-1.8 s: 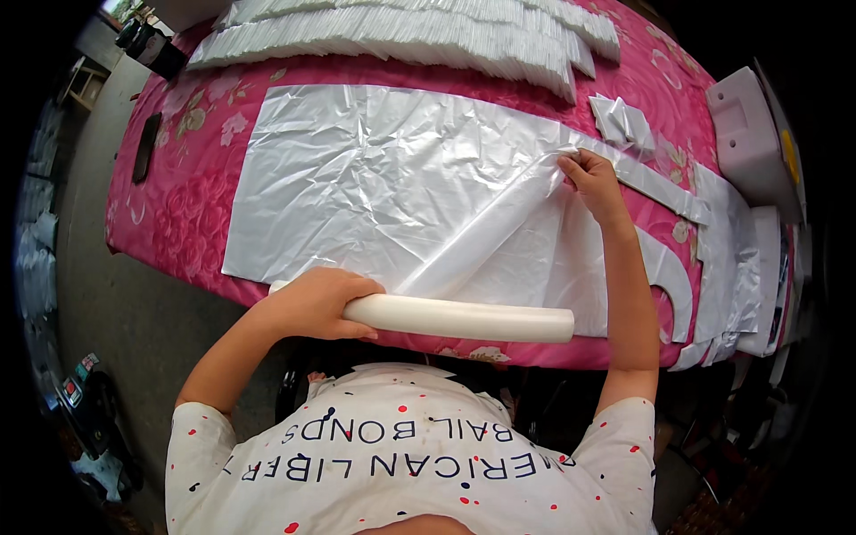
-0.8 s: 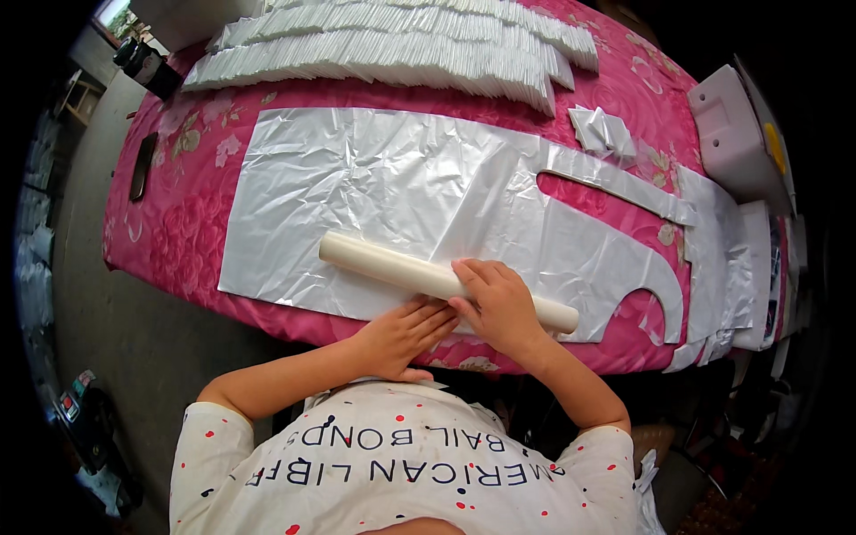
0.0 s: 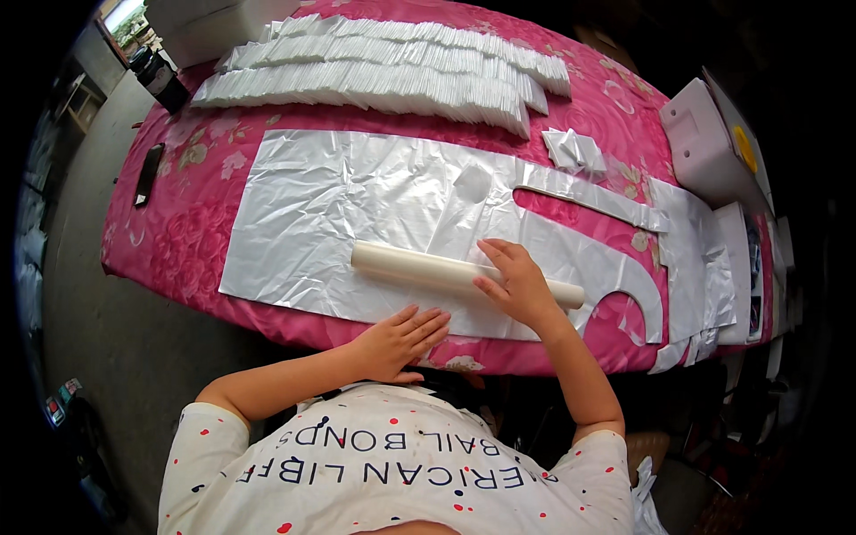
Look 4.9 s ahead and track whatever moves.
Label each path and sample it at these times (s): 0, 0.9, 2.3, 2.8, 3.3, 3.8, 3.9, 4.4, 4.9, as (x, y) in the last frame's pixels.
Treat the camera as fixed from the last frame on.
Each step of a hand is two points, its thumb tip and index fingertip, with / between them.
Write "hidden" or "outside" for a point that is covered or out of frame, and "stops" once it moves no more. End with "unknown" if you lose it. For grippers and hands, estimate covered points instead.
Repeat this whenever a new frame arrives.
white plastic pipe: (468, 277) (467, 281) (464, 177) (462, 185) stops
thin white plastic apron: (455, 241) (449, 231) (436, 265) (432, 278) (430, 295) (439, 235) (440, 235) (440, 240) (431, 301)
left hand: (423, 377)/(444, 326) (428, 379)/(447, 330) (417, 365)/(441, 341) (399, 367)/(417, 356) (409, 316)/(428, 283) (430, 297)/(434, 250) (437, 310)/(438, 260) (427, 283)/(437, 249) (404, 325)/(430, 300)
right hand: (482, 270)/(484, 240) (475, 162)/(477, 167) (461, 191)/(449, 162) (458, 312)/(432, 289) (449, 296)/(435, 283) (454, 262)/(454, 269) (453, 264)/(455, 267) (456, 264)/(445, 234) (449, 303)/(433, 292)

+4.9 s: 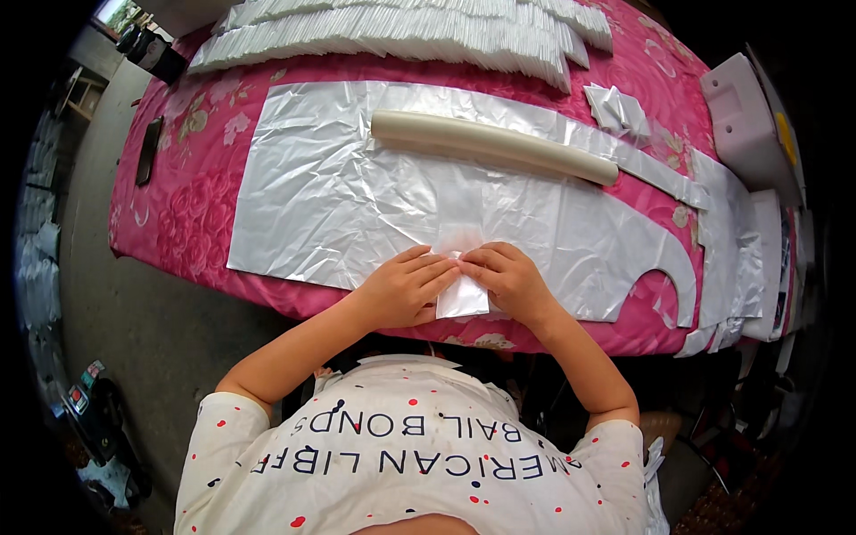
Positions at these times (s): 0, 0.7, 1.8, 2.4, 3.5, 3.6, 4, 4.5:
white plastic pipe: (498, 142) (498, 142) (498, 142) (498, 142) (495, 243) (507, 244) (527, 249) (542, 251)
thin white plastic apron: (461, 274) (459, 223) (411, 275) (550, 131) (618, 89) stops
thin white plastic apron: (399, 194) (399, 194) (399, 194) (399, 194) (399, 194) (399, 194) (530, 202) (482, 217)
left hand: (430, 297)/(459, 271) (444, 232)/(428, 181) (356, 328)/(370, 330) (391, 306)/(393, 276) (501, 288)/(497, 215) (516, 289)/(516, 218) (537, 291)/(548, 234) (470, 236)/(473, 229)
right hand: (480, 274)/(463, 262) (477, 225)/(484, 242) (363, 280)/(371, 227) (570, 148)/(572, 139) (542, 267)/(549, 231) (592, 254)/(603, 224) (672, 275)/(677, 270) (492, 330)/(502, 300)

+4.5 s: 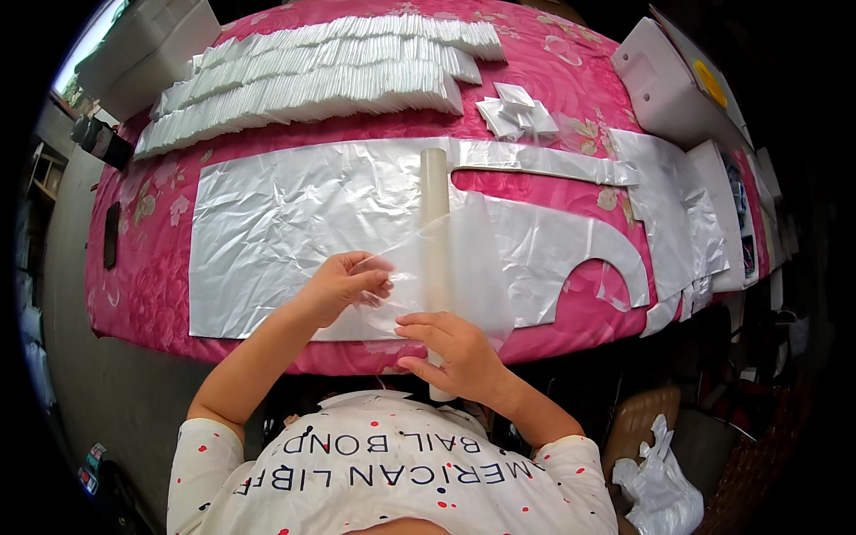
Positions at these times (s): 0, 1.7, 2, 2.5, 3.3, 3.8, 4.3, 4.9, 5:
white plastic pipe: (437, 274) (439, 280) (439, 280) (445, 279) (312, 266) (249, 268) (222, 267) (295, 217) (300, 218)
thin white plastic apron: (388, 254) (370, 218) (349, 225) (323, 235) (312, 238) (251, 237) (219, 227) (296, 181) (301, 180)
left hand: (380, 274)/(386, 267) (421, 305)/(419, 254) (426, 304)/(418, 255) (406, 239)/(400, 202) (211, 264)/(225, 250) (248, 364)/(207, 337) (206, 384)/(252, 341) (295, 323)/(289, 305) (300, 331)/(300, 311)
right hand: (411, 356)/(413, 327) (560, 110)/(545, 85) (266, 238)/(261, 222) (394, 275)/(387, 233) (264, 411)/(235, 386) (215, 295)/(199, 268) (176, 250)/(186, 228) (233, 240)/(255, 210) (240, 238)/(259, 206)

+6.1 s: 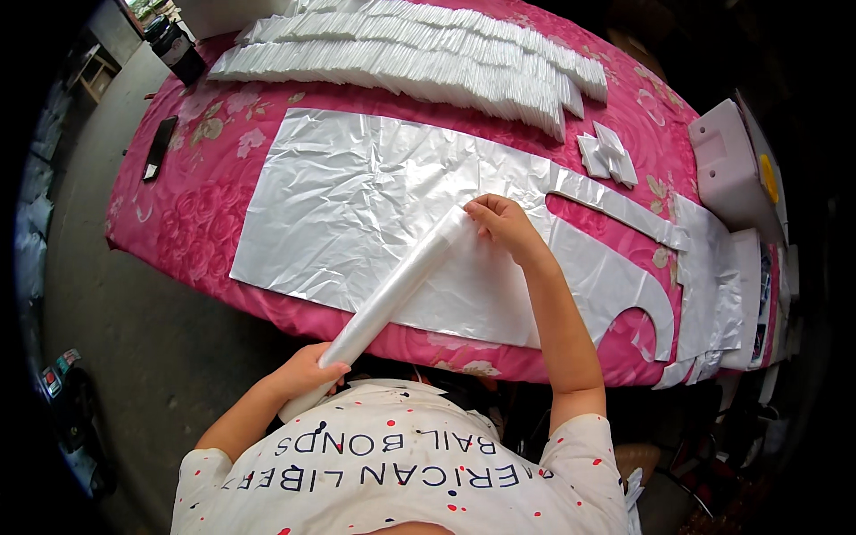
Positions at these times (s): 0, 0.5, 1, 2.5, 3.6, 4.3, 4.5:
white plastic pipe: (376, 314) (370, 328) (403, 320) (457, 279) (449, 173) stops
thin white plastic apron: (401, 282) (439, 262) (461, 241) (436, 243) (422, 280) (438, 230) (437, 231)
left hand: (348, 370)/(349, 364) (334, 385)/(335, 368) (354, 340)/(366, 304) (406, 361)/(432, 322) (395, 359)/(421, 317) (428, 308)/(431, 251) (427, 309)/(431, 255)
right hand: (468, 206)/(467, 213) (513, 200)/(513, 204) (523, 187)/(522, 192) (487, 304)/(475, 270) (442, 307)/(426, 282) (445, 253)/(450, 266) (443, 266)/(456, 249)

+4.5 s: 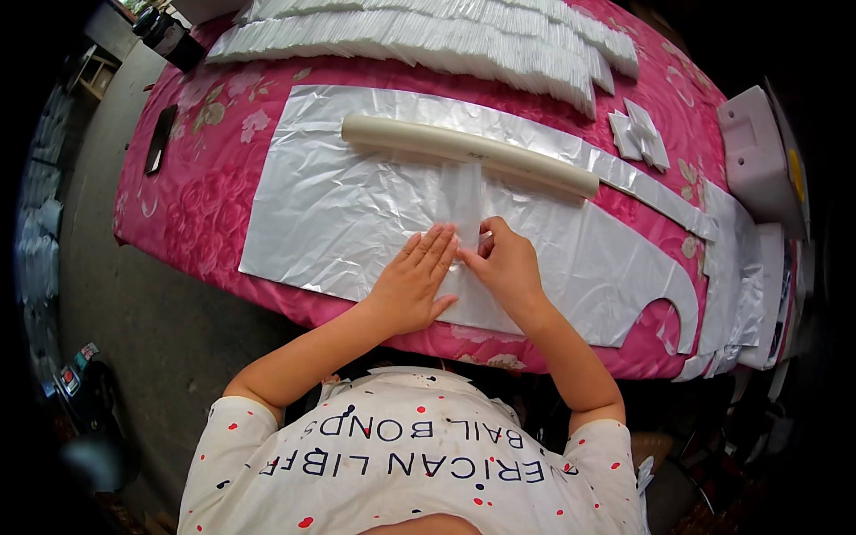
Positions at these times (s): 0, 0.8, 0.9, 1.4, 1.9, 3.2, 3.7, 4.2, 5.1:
thin white plastic apron: (461, 214) (451, 280) (451, 285) (456, 240) (465, 241) (386, 325) (648, 125) hidden hidden
bundle of folded white plastic aprons: (638, 136) (638, 136) (638, 136) (638, 136) (638, 136) (638, 136) (638, 136) (623, 141) (491, 257)
left hand: (450, 297)/(455, 240) (418, 305)/(445, 287) (419, 309)/(447, 286) (438, 247)/(420, 203) (478, 280)/(461, 209) (378, 335)/(379, 322) (605, 150)/(589, 150) (626, 114)/(613, 130) (483, 293)/(484, 222)
right hand: (468, 251)/(482, 233) (473, 292)/(460, 280) (474, 293)/(459, 283) (470, 241)/(475, 259) (466, 236)/(480, 257) (392, 321)/(388, 306) (657, 127)/(655, 129) (625, 140)/(635, 153) (488, 269)/(500, 230)

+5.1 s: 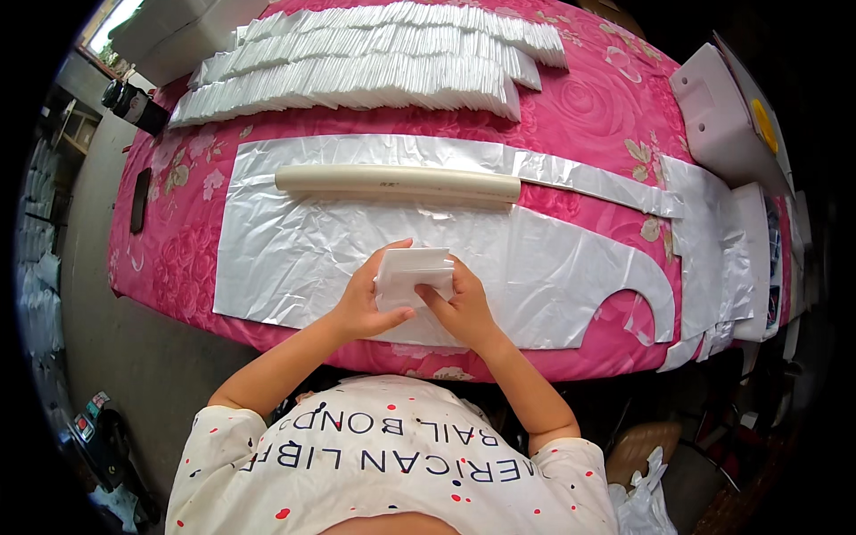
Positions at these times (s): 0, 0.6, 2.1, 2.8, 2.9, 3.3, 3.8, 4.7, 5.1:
bundle of folded white plastic aprons: (415, 277) (407, 303) (407, 300) (410, 303) (415, 306) stops
left hand: (412, 311)/(404, 246) (432, 339)/(397, 262) (357, 242)/(366, 234) (417, 352)/(392, 265) (420, 346)/(402, 271) (413, 315)/(410, 275) (415, 326)/(406, 264) (418, 319)/(412, 279) (421, 321)/(417, 281)
right hand: (419, 288)/(425, 250) (398, 327)/(451, 267) (409, 319)/(425, 264) (399, 320)/(445, 251) (405, 321)/(448, 253) (409, 315)/(441, 248) (448, 321)/(458, 296) (447, 321)/(447, 275) (423, 333)/(448, 268)

